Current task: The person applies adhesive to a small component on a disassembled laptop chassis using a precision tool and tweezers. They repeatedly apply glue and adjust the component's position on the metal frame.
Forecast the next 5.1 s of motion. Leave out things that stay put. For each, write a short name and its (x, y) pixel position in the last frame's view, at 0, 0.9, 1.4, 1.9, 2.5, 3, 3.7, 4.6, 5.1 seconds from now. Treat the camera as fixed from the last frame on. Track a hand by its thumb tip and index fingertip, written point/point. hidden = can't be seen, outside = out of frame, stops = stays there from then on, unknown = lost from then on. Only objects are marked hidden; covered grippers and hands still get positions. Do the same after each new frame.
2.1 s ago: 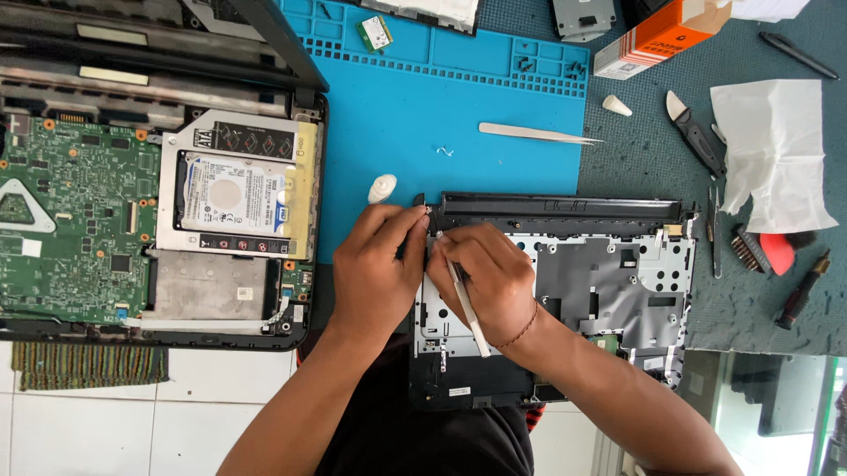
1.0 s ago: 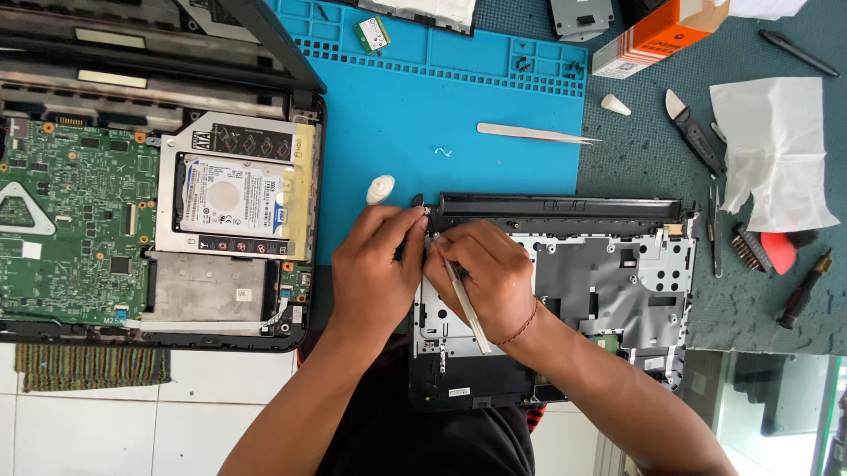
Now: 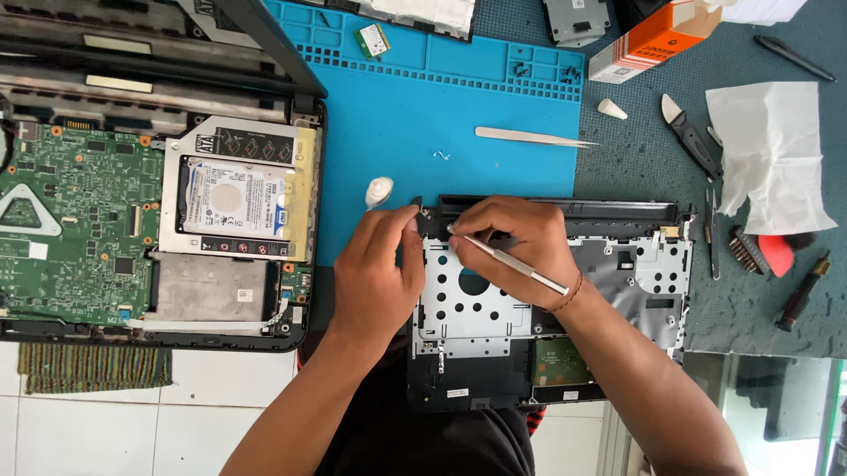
silver precision craft knife: (510, 262) (511, 259) (511, 257) (507, 255) (512, 244) (508, 246) (533, 149) (517, 188) (489, 194)
silver tweezers: (532, 138) (532, 138) (532, 138) (532, 138) (532, 138) (532, 138) (532, 138) (548, 160) (511, 193)
left hand: (409, 222)/(420, 207) (408, 229)/(423, 214) (409, 231)/(424, 218) (411, 231)/(426, 218) (412, 231)/(425, 218) (413, 231)/(426, 218) (423, 237)/(431, 221) (424, 226)/(422, 212) (424, 226)/(424, 210)
right hand: (457, 230)/(455, 235) (455, 231)/(458, 232) (454, 229)/(459, 230) (453, 228)/(459, 231) (457, 229)/(459, 227) (457, 228)/(459, 224) (521, 161)/(528, 138) (507, 189)/(533, 216) (461, 209)/(474, 193)

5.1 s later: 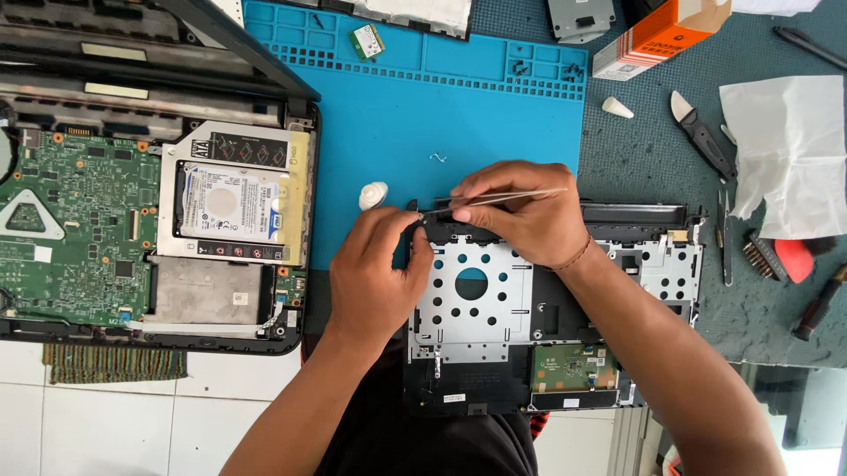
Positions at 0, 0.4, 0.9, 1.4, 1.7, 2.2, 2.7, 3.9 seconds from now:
silver tweezers: (500, 200) (497, 206) (494, 203) (498, 205) (496, 207) (498, 203) (507, 196) (490, 228)
left hand: (418, 231)/(417, 215) (416, 229)/(417, 216) (417, 230)/(417, 215) (419, 232)/(419, 216) (419, 230)/(418, 216) (420, 232)/(420, 216) (418, 232)/(423, 232) (409, 256)/(419, 248)
right hand: (454, 214)/(467, 198) (453, 216)/(463, 208) (453, 213)/(465, 209) (454, 213)/(467, 207) (452, 214)/(463, 208) (455, 212)/(469, 206) (467, 212)/(480, 202) (443, 247)/(454, 242)

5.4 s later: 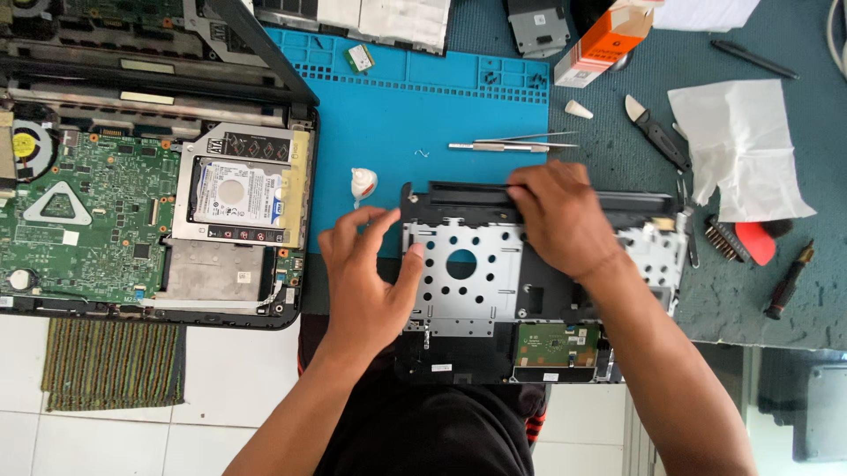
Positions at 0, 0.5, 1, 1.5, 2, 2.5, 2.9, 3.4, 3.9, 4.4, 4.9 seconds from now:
silver precision craft knife: (503, 147) (503, 147) (503, 147) (503, 147) (503, 147) (499, 145) (481, 146) (546, 149) (501, 216) (465, 223) (454, 238)
black laptop palmrest chassis with metal plate: (536, 282) (605, 313) (591, 330) (553, 304) (550, 297) (548, 290) stops
left hand: (414, 248)/(399, 212) (511, 274)/(497, 222) (511, 258)/(500, 196) (433, 240)/(429, 209) (430, 238)/(410, 208) (439, 231)/(418, 206) (437, 242)/(424, 215) (428, 237)/(416, 216) (437, 238)/(437, 223) (432, 239)/(431, 239) (436, 247)/(439, 247)
right hand: (512, 190)/(508, 187) (626, 176)/(618, 174) (603, 193)/(597, 188) (535, 202)/(527, 200) (530, 170)/(535, 163) (499, 145)/(494, 154) (499, 138)/(509, 151) (577, 150)/(582, 159) (513, 206)/(536, 234) (480, 218)/(461, 215) (463, 235)/(458, 239)

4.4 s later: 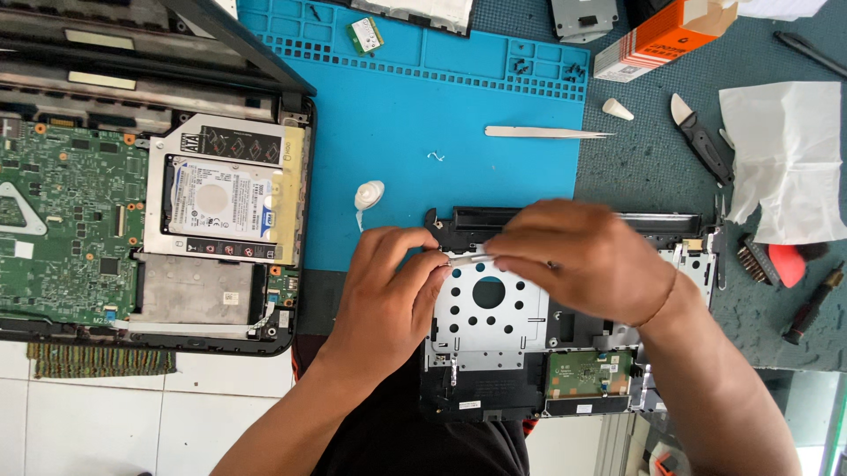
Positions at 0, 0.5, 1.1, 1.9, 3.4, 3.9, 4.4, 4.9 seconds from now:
silver precision craft knife: (487, 257) (472, 271) (467, 280) (506, 196) (501, 185) (496, 223) (490, 260) (497, 231)
left hand: (446, 266)/(445, 265) (450, 276)/(453, 276) (452, 282)/(456, 281) (447, 264)/(427, 228) stops
right hand: (505, 250)/(484, 250) (484, 268)/(477, 271) (480, 275)/(469, 279) (475, 212)/(463, 215) (468, 211)/(464, 218) (480, 230)/(463, 219) (468, 247)/(461, 233) (469, 235)/(464, 228)

